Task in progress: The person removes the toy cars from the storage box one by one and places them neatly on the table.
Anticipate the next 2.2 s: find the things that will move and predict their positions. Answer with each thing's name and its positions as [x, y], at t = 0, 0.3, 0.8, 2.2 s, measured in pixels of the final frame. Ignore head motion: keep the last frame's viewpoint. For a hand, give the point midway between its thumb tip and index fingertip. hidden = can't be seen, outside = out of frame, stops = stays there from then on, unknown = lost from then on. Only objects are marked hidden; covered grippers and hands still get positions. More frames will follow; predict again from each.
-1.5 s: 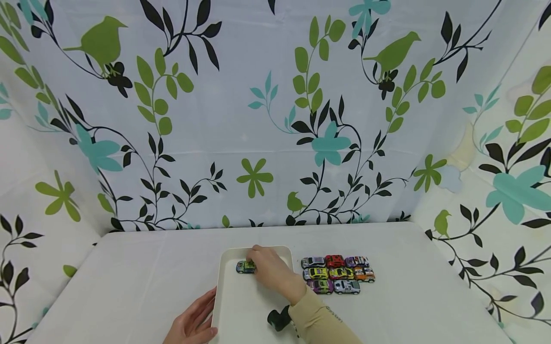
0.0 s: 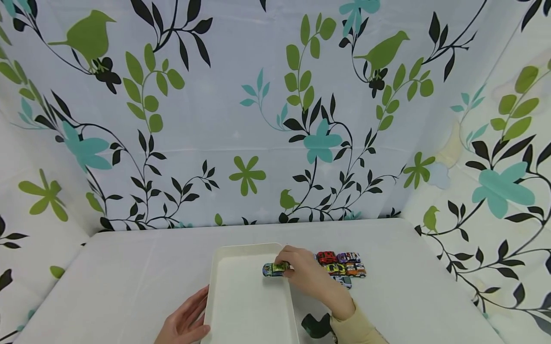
green and blue toy car: [275, 269] [285, 271] [309, 272] [365, 281]
right hand: [276, 268] [285, 270] [308, 271] [365, 280]

